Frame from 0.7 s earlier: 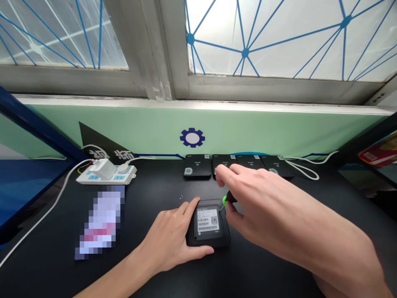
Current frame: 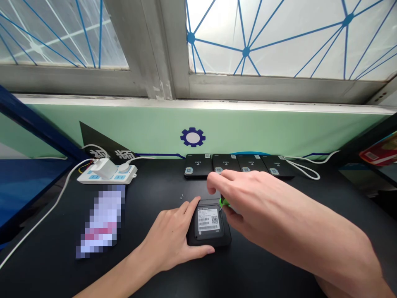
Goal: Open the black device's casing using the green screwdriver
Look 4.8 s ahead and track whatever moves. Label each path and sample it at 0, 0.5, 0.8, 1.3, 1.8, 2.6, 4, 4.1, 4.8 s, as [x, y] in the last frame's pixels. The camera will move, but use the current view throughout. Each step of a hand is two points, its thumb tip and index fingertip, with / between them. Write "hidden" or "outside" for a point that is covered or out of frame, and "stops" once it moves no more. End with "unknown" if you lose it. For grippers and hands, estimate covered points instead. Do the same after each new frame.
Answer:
lime green and black screwdriver: [225, 200] [232, 195] [233, 193] [233, 194] [234, 193] [232, 194] [228, 198] stops
right hand: [233, 204]/[219, 200] [229, 192]/[230, 198] [227, 190]/[230, 197] [226, 192]/[230, 199] [228, 189]/[231, 198] [227, 191]/[232, 195] [236, 200]/[215, 168] [230, 199]/[218, 177] [231, 201]/[222, 188]

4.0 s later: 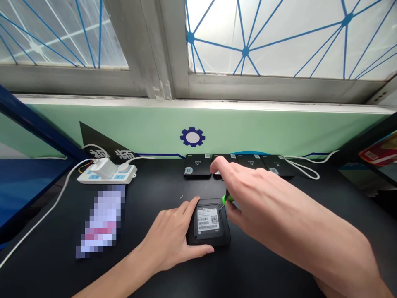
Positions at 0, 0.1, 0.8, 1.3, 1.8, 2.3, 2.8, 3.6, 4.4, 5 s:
right hand: [236, 199]/[214, 167] [229, 199]/[218, 176] [230, 200]/[221, 187] [237, 196]/[221, 187] [232, 201]/[220, 187] [229, 196]/[226, 193] [236, 199]/[225, 195] [235, 194]/[232, 194] [227, 199]/[230, 197] [233, 199]/[229, 197]

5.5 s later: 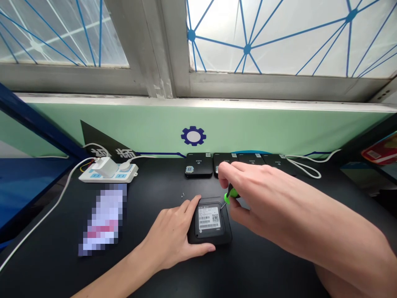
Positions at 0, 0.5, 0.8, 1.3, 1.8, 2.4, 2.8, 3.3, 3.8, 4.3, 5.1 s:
right hand: [237, 199]/[230, 197] [238, 196]/[232, 197] [240, 195]/[229, 194] [237, 199]/[231, 200] [237, 194]/[231, 194] [234, 200]/[235, 205] [232, 198]/[237, 205] [236, 194]/[225, 185] [231, 197]/[226, 187] [235, 197]/[220, 183] [233, 197]/[230, 196]

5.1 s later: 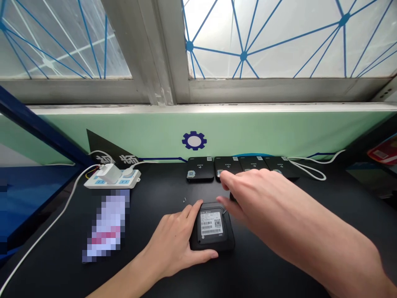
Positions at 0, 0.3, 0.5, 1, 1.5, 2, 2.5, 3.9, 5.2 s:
lime green and black screwdriver: [232, 197] [232, 194] [229, 202] [232, 197] [237, 201] [239, 201] [234, 202] [235, 215] [238, 200]
right hand: [233, 201]/[230, 200] [229, 199]/[233, 200] [238, 203]/[233, 208] [235, 205]/[240, 214] [237, 199]/[237, 206] [239, 202]/[234, 204] [241, 206]/[231, 205] [237, 219]/[238, 224] [238, 201]/[230, 201]

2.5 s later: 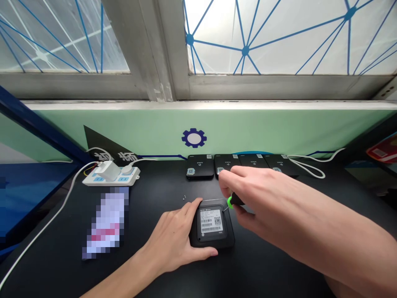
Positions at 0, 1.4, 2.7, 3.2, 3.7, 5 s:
lime green and black screwdriver: [235, 199] [236, 213] [239, 198] [235, 200] [239, 199] [237, 194]
right hand: [242, 203]/[233, 203] [238, 217]/[239, 222] [239, 199]/[231, 198] [238, 199]/[228, 196] [238, 198]/[228, 195] [238, 198]/[231, 201]

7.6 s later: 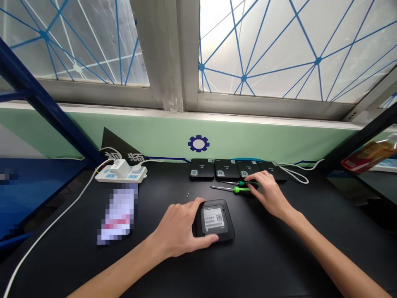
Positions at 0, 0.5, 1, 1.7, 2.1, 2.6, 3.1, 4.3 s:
black device with white label: [214, 221] [213, 234] [206, 239] [206, 229] [207, 228] [206, 228] [207, 229] [209, 225]
dark green and black screwdriver: [243, 184] [243, 184] [246, 181] [258, 238] [259, 241] [254, 241] [239, 237] [262, 257]
left hand: [213, 237]/[202, 204] [204, 271]/[219, 219] [214, 267]/[208, 197] [210, 254]/[216, 210] [211, 254]/[216, 210] [211, 254]/[216, 209] [210, 254]/[216, 210] [216, 255]/[217, 208]
right hand: [245, 188]/[244, 179] [247, 188]/[245, 180] [252, 186]/[247, 179] [259, 239]/[253, 233] [257, 245]/[257, 245] [255, 245]/[251, 247] [244, 240]/[242, 245] [259, 261]/[251, 248]

